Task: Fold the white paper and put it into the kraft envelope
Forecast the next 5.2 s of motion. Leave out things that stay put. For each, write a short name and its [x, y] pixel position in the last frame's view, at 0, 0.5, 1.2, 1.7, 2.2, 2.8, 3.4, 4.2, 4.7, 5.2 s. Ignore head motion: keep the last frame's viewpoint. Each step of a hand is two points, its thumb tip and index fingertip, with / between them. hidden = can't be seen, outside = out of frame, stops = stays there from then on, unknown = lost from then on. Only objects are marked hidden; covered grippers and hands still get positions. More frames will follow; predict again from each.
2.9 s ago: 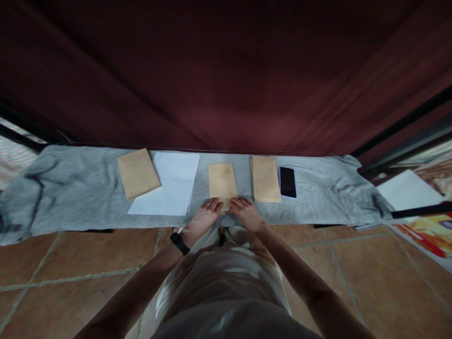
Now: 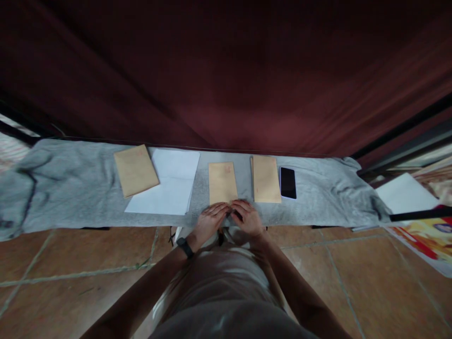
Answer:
left hand: [224, 216]/[230, 210] [221, 210]/[226, 206] [223, 222]/[228, 210] [217, 226]/[225, 210] [219, 223]/[221, 210] [213, 216]/[220, 207] [213, 214]/[226, 208] [219, 209]/[223, 203] [231, 178]/[231, 167] [235, 179]/[238, 171]
right hand: [232, 214]/[228, 208] [235, 208]/[231, 206] [235, 207]/[230, 204] [219, 226]/[219, 209] [231, 223]/[229, 209] [236, 220]/[237, 205] [234, 214]/[235, 202] [226, 214]/[226, 200] [231, 212]/[230, 199] [231, 211]/[230, 199]

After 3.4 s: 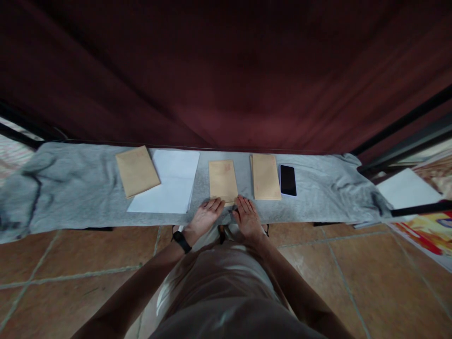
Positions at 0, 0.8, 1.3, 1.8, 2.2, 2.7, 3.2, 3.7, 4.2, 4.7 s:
kraft envelope: [223, 183] [224, 179] [224, 178] [224, 178] [223, 179] [224, 178] [223, 178] [223, 178] [225, 175] [222, 169]
left hand: [214, 212]/[226, 206] [220, 207]/[223, 202] [231, 177]/[231, 165] [235, 178]/[238, 169] [235, 196]/[238, 185] [227, 215]/[227, 198] [223, 217]/[219, 201] [218, 205]/[216, 193] [221, 195]/[219, 188] [225, 195]/[225, 193]
right hand: [234, 213]/[235, 200] [227, 212]/[227, 199] [231, 210]/[230, 197] [232, 210]/[230, 197] [232, 210]/[231, 199] [232, 208]/[229, 197] [224, 205]/[223, 191] [230, 201]/[234, 187] [231, 202]/[230, 189] [237, 193]/[231, 193]

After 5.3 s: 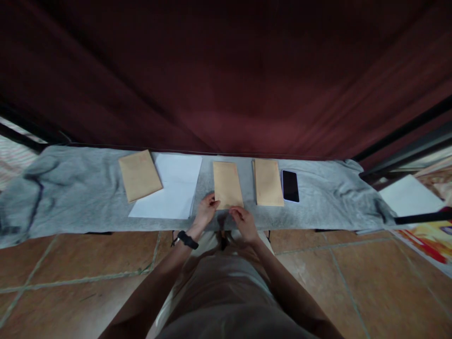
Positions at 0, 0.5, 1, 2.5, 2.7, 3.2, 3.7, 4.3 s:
left hand: [220, 202]/[222, 196] [223, 192]/[223, 183] [234, 175]/[234, 165] [238, 219]/[243, 206] [238, 225]/[242, 209] [235, 231]/[235, 219] [234, 229]/[236, 213] [235, 229]/[236, 214]
right hand: [233, 211]/[227, 210] [240, 217]/[233, 207] [239, 218]/[233, 206] [241, 217]/[235, 215] [243, 216]/[235, 212] [223, 211]/[216, 205] [219, 185]/[215, 176] [219, 189]/[215, 181]

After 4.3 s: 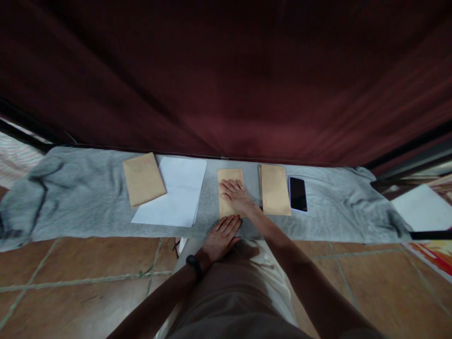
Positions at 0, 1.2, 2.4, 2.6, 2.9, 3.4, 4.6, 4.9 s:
left hand: [240, 238]/[241, 222] [235, 237]/[237, 222] [227, 236]/[229, 218] [228, 236]/[229, 218] [227, 237]/[227, 218] [230, 234]/[229, 216] [230, 231]/[232, 218] [235, 229]/[236, 217]
right hand: [224, 195]/[220, 186] [242, 232]/[239, 218] [245, 229]/[244, 215] [240, 230]/[239, 216] [245, 229]/[244, 214] stops

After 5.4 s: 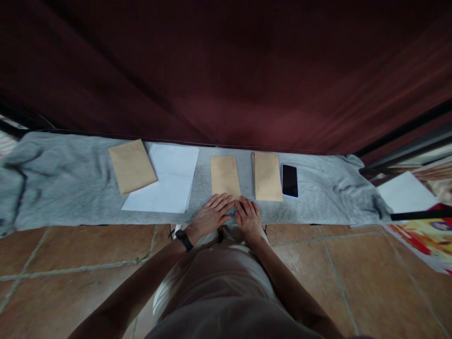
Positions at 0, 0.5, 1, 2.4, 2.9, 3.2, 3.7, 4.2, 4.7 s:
left hand: [231, 217]/[236, 204] [228, 216]/[232, 204] [227, 215]/[229, 204] [221, 216]/[223, 202] [231, 219]/[233, 203] [226, 219]/[232, 205] [225, 218]/[232, 205] [229, 220]/[231, 205] [222, 218]/[222, 204]
right hand: [238, 213]/[235, 202] [240, 213]/[237, 202] [240, 213]/[238, 201] [236, 215]/[235, 202] [236, 214]/[234, 201] [220, 223]/[216, 209] [222, 222]/[216, 210] [228, 216]/[224, 203] [236, 213]/[235, 200]

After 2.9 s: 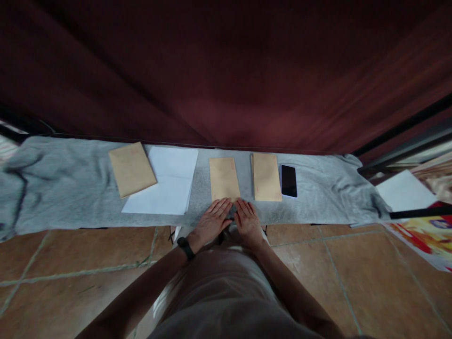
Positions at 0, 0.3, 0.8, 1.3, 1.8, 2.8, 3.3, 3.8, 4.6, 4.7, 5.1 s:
left hand: [231, 220]/[232, 204] [226, 220]/[231, 206] [224, 220]/[232, 206] [228, 221]/[230, 206] [222, 219]/[221, 205] [220, 216]/[217, 200] [220, 216]/[217, 200] [220, 216]/[216, 201] [215, 202]/[214, 200] [219, 204]/[218, 202] [221, 206]/[219, 202]
right hand: [235, 215]/[233, 202] [220, 224]/[215, 210] [221, 223]/[216, 211] [228, 217]/[223, 204] [235, 214]/[234, 201] [240, 201]/[237, 195] [239, 200]/[238, 194] [238, 200]/[238, 197] [240, 202]/[243, 202] [239, 202]/[242, 203] [238, 201]/[236, 200]

